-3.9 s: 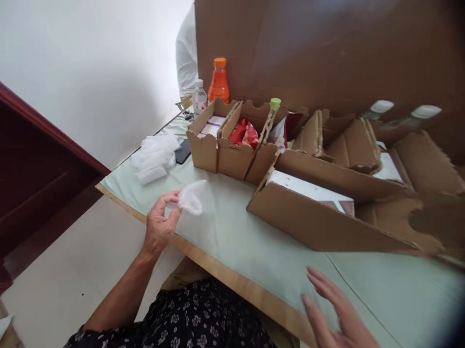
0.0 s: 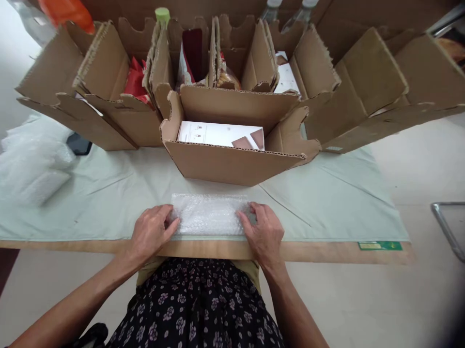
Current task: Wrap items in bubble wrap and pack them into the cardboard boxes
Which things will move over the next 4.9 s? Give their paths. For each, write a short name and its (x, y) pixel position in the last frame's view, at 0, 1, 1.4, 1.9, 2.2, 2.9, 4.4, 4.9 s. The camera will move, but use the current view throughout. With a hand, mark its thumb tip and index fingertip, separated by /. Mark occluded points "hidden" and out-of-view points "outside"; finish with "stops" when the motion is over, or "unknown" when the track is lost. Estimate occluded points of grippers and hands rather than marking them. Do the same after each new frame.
bubble wrap piece: (211, 215) (178, 234) (182, 233) (190, 222) (189, 221) (189, 213) (249, 225) (288, 128)
left hand: (176, 218)/(173, 215) (165, 261)/(170, 243) (175, 276)/(180, 246) (163, 273)/(166, 244) (171, 253)/(183, 242) (179, 243)/(180, 220) (188, 230)/(185, 200) (191, 215)/(196, 207)
right hand: (241, 211)/(245, 205) (193, 195)/(189, 187) (195, 213)/(187, 196) (201, 253)/(187, 248) (198, 252)/(188, 248) (201, 236)/(191, 229) (268, 225)/(266, 210) (299, 121)/(304, 114)

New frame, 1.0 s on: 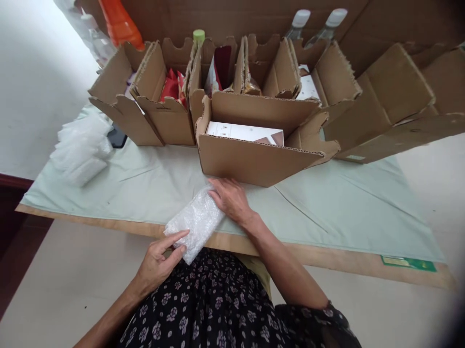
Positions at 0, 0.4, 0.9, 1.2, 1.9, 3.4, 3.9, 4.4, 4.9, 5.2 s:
cardboard box with white carton: (262, 140) (262, 140) (262, 140) (262, 140) (262, 140) (262, 140) (262, 140) (262, 140) (258, 144) (260, 174)
bubble wrap piece: (195, 224) (200, 222) (208, 212) (207, 213) (208, 205) (269, 211) (309, 132) (292, 140) (298, 140) (305, 179)
left hand: (183, 246)/(187, 231) (192, 259)/(195, 236) (182, 255)/(187, 228) (188, 239)/(200, 230) (196, 231)/(200, 209) (208, 218)/(206, 192) (209, 207)/(215, 200) (208, 208)/(215, 203) (217, 171)/(198, 140) (212, 207)/(202, 175)
right hand: (210, 191)/(207, 183) (213, 205)/(208, 188) (216, 244)/(203, 237) (214, 242)/(205, 237) (217, 227)/(208, 220) (287, 211)/(286, 200) (320, 125)/(325, 120) (294, 141)/(294, 144) (308, 173)/(313, 153) (277, 211)/(292, 180)

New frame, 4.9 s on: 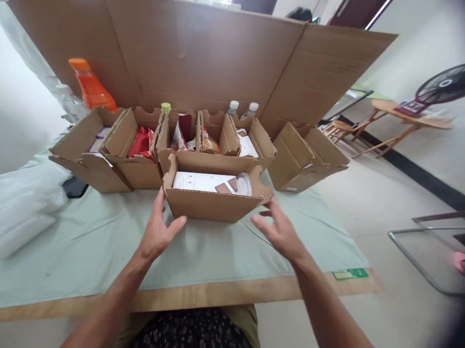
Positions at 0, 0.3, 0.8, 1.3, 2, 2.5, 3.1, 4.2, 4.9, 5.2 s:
cardboard box with white carton: (217, 189) (220, 215) (242, 226) (276, 225) (310, 236) (319, 218) (293, 173) (281, 155) stops
bubble wrap piece: (244, 185) (254, 216) (280, 231) (308, 233) (339, 251) (342, 242) (300, 187) hidden hidden hidden
cardboard box with white carton: (251, 142) (251, 142) (251, 142) (251, 142) (251, 142) (251, 142) (251, 142) (251, 142) (288, 208) (315, 257)
left hand: (184, 215)/(165, 186) (181, 255)/(170, 221) (188, 264)/(177, 223) (230, 238)/(221, 204) (252, 225)/(245, 202) (244, 229)/(241, 205) (242, 229)/(242, 206) (242, 230)/(245, 209) (225, 239)/(210, 209) (242, 253)/(235, 218)
right hand: (255, 212)/(257, 193) (239, 250)/(246, 218) (253, 259)/(270, 225) (278, 260)/(298, 240) (316, 274)/(319, 263) (296, 244)/(366, 249) (276, 200)/(317, 193) (266, 191)/(271, 176) unknown

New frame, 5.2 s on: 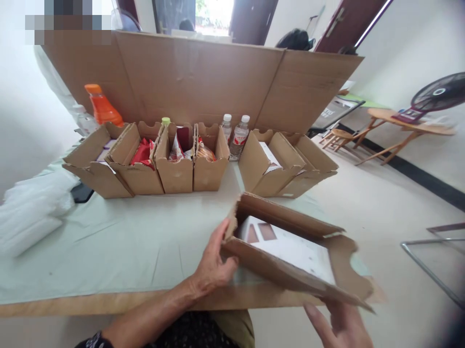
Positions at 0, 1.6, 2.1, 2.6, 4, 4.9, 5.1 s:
cardboard box with white carton: (294, 253) (191, 189) stops
bubble wrap strip: (33, 237) (33, 237) (33, 237) (29, 230) (191, 239) (193, 245) (194, 244)
left hand: (232, 255)/(226, 221) (170, 218)/(159, 200) (142, 224)/(133, 204) (8, 235)/(8, 231) (142, 252)/(136, 249) (174, 254)/(177, 234) (168, 256)/(172, 237)

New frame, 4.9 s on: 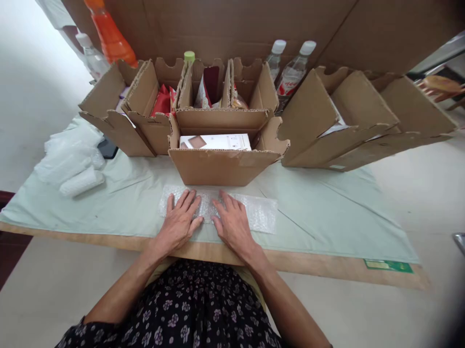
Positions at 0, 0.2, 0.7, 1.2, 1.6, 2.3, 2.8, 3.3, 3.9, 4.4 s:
bubble wrap strip: (218, 209) (218, 207) (216, 212) (177, 219) (165, 203) (165, 203) (166, 207) (165, 206) (167, 211) (200, 223)
left hand: (201, 216)/(203, 198) (195, 216)/(199, 199) (169, 205)/(167, 201) (156, 172)/(154, 160) (147, 240)/(157, 210) (163, 235)/(160, 216) (162, 231)/(161, 217) (161, 223)/(161, 211) (149, 225)/(138, 208) (179, 232)/(172, 196)
right hand: (213, 212)/(209, 199) (250, 221)/(248, 205) (259, 206)/(258, 206) (201, 247)/(193, 229) (189, 223)/(184, 219) (181, 225)/(175, 224) (181, 230)/(173, 225) (178, 222)/(170, 217) (178, 216)/(169, 210) (213, 225)/(207, 223)

